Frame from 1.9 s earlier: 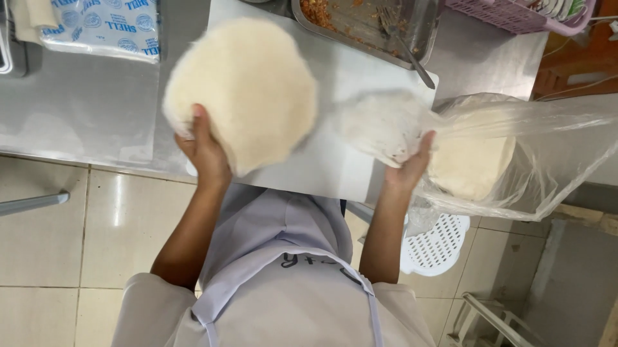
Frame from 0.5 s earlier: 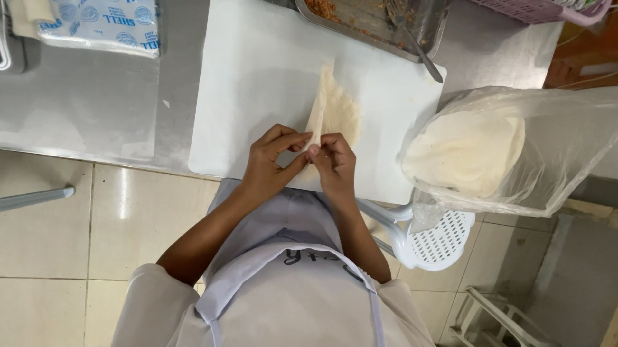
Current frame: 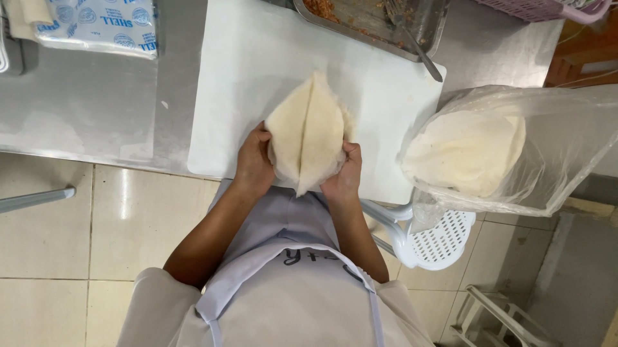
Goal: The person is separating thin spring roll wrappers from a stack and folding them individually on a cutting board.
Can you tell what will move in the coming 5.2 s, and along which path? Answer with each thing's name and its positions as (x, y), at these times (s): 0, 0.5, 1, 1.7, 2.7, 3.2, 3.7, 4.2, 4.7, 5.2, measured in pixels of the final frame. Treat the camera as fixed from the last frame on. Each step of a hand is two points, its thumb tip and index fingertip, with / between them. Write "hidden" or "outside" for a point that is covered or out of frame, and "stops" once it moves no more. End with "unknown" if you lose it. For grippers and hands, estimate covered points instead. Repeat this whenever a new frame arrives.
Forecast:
stack of round spring roll wrappers: (309, 130) (314, 141) (293, 113) stops
thin spring roll wrapper: hidden hidden (437, 141) (464, 151) stops
thin spring roll wrapper: hidden hidden hidden (303, 102) (314, 110) (303, 146) (310, 132) (297, 134) (302, 147) (299, 147)
left hand: (269, 135)/(276, 128) (280, 125)/(272, 132) (270, 133)/(259, 107) (289, 137)/(285, 140) (296, 126)/(302, 130) (307, 137)/(294, 101) (308, 140)/(298, 113) (268, 112)/(273, 105) (296, 132)/(288, 117) (284, 153)/(277, 108)
right hand: (342, 140)/(330, 133) (351, 133)/(344, 128) (411, 165)/(408, 148) (295, 143)/(298, 141) (315, 128)/(315, 132) (302, 138)/(301, 128) (300, 139)/(290, 138) (314, 137)/(313, 133) (316, 132)/(313, 130) (325, 148)/(327, 142)

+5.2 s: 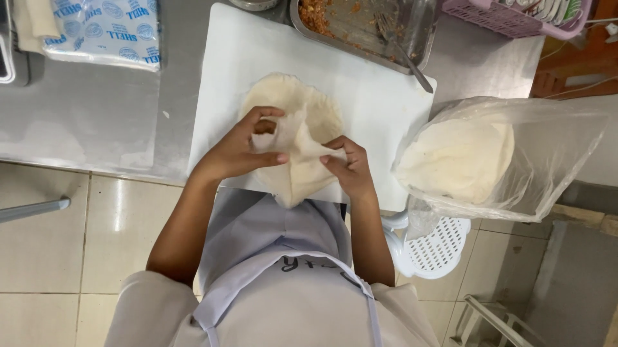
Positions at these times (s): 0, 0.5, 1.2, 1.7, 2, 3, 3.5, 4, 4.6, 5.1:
thin spring roll wrapper: (297, 154) (329, 135) (453, 167) (459, 165) hidden hidden hidden hidden hidden hidden
thin spring roll wrapper: hidden hidden (191, 130) (326, 193) (447, 158) (452, 154) stops
thin spring roll wrapper: hidden hidden hidden hidden hidden hidden (297, 118) (292, 131) (293, 136) (292, 141)
left hand: (283, 160)/(276, 117) (279, 131)/(282, 127) (144, 107)/(171, 101) (314, 180)/(323, 164) (292, 165)/(303, 148) (247, 136)/(239, 129) (273, 132)/(274, 128) (274, 135)/(279, 137) (252, 137)/(254, 136) (276, 129)/(277, 116)
right hand: (323, 155)/(324, 150) (370, 161)/(374, 134) (493, 166)/(478, 134) (352, 175)/(365, 160) (445, 132)/(498, 149) (261, 142)/(265, 141) (274, 140)/(281, 139) (303, 134)/(302, 145) (306, 131)/(319, 145) (328, 125)/(321, 123)

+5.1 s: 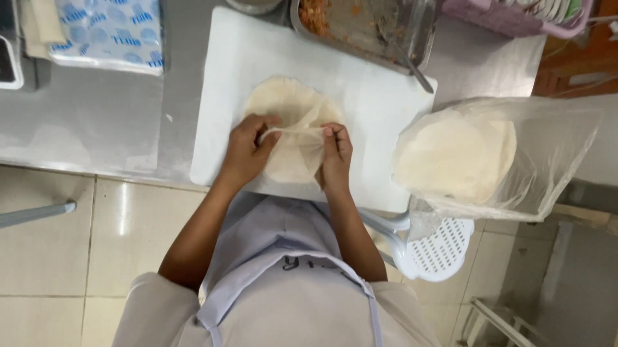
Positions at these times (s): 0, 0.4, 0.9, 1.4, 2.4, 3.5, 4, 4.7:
thin spring roll wrapper: (295, 147) (291, 155) (297, 155) (313, 143) (336, 155) (337, 142) stops
left hand: (279, 136)/(280, 123) (265, 141)/(270, 129) (263, 126)/(263, 128) (238, 127)/(244, 130) (320, 136)/(325, 135) (323, 133)/(326, 113) (320, 122)/(324, 118) (328, 121)/(325, 100)
right hand: (330, 131)/(323, 130) (318, 129)/(319, 124) (341, 130)/(331, 129) (398, 124)/(387, 122) (389, 133)/(376, 134) (332, 132)/(331, 129) (350, 129)/(348, 125) (357, 123)/(354, 117)

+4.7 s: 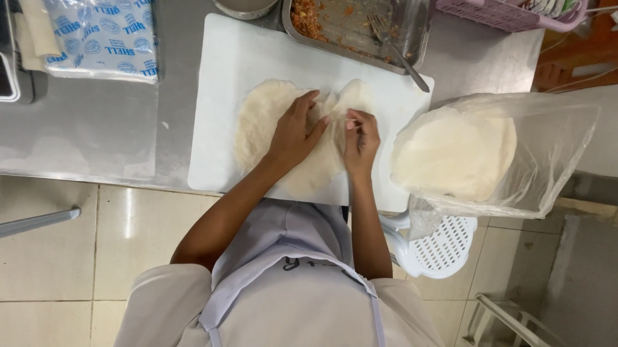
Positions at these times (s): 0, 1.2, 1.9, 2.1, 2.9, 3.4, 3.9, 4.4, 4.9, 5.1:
thin spring roll wrapper: (330, 140) (332, 145) (343, 163) (358, 144) (525, 251) (454, 155) stops
thin spring roll wrapper: hidden hidden hidden hidden hidden hidden (273, 140) (269, 145) (276, 161) (280, 148)
left hand: (324, 118)/(320, 97) (331, 101)/(333, 102) (341, 127)/(349, 121) (320, 106)/(323, 106) (454, 143)/(465, 111) (212, 138)/(227, 132) (251, 157)/(245, 143) (258, 166)/(242, 144) (250, 154)/(239, 138) (280, 159)/(257, 125)
right hand: (353, 119)/(351, 113) (363, 146)/(367, 150) (374, 142)/(374, 137) (419, 136)/(413, 138) (574, 271)/(588, 262) (270, 171)/(270, 145) (257, 166)/(258, 155) (260, 165)/(260, 161) (286, 155)/(294, 150) (274, 158)/(269, 151)

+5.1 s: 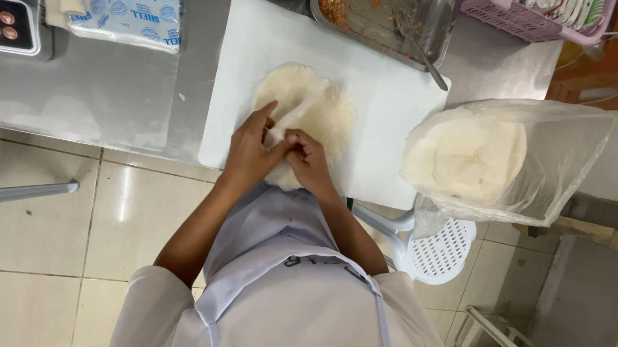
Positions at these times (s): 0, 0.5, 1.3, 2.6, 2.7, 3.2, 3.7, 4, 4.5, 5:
thin spring roll wrapper: (295, 130) (292, 147) (299, 141) (318, 123) (322, 127) (356, 127) (470, 148) (477, 147) stops
thin spring roll wrapper: hidden hidden hidden hidden hidden (293, 113) (283, 126) (317, 169) (317, 119) (320, 125)
left hand: (293, 142)/(273, 105) (269, 123)/(269, 125) (281, 124)/(272, 107) (315, 94)/(306, 71) (313, 134)/(292, 102) (272, 105)/(277, 111) (286, 112)/(287, 125) (315, 147)/(315, 152) (286, 121)/(289, 115) (301, 117)/(303, 115)
right hand: (287, 140)/(282, 133) (318, 137)/(313, 135) (332, 124)/(324, 127) (318, 131)/(314, 120) (322, 123)/(318, 107) (369, 108)/(362, 110) (490, 145)/(543, 140) (345, 167)/(361, 133) (298, 134)/(305, 117) (329, 127)/(329, 125)

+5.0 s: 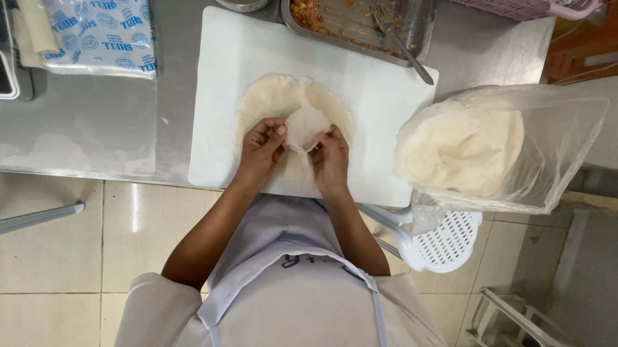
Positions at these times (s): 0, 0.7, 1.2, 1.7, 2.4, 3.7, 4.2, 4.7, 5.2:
stack of round spring roll wrappers: (290, 116) (290, 116) (290, 116) (290, 116) (290, 116) (290, 116) (290, 116) (290, 116) (278, 132)
thin spring roll wrapper: (305, 133) (303, 140) (289, 161) (295, 145) (291, 140) (380, 134) (461, 153) hidden hidden
thin spring roll wrapper: hidden hidden hidden hidden hidden (205, 100) (348, 155) (455, 153) (455, 153)
left hand: (285, 127)/(287, 125) (290, 128)/(300, 129) (290, 145)/(284, 124) (280, 128)/(284, 126) (263, 117)/(264, 136) (146, 89)/(162, 106) (288, 166)/(307, 137) (242, 139)/(240, 137) (277, 135)/(276, 134)
right hand: (315, 135)/(314, 133) (329, 132)/(320, 123) (295, 138)/(291, 134) (312, 129)/(310, 125) (335, 119)/(321, 123) (424, 128)/(419, 123) (376, 149)/(380, 133) (397, 140)/(452, 141) (274, 149)/(279, 140)

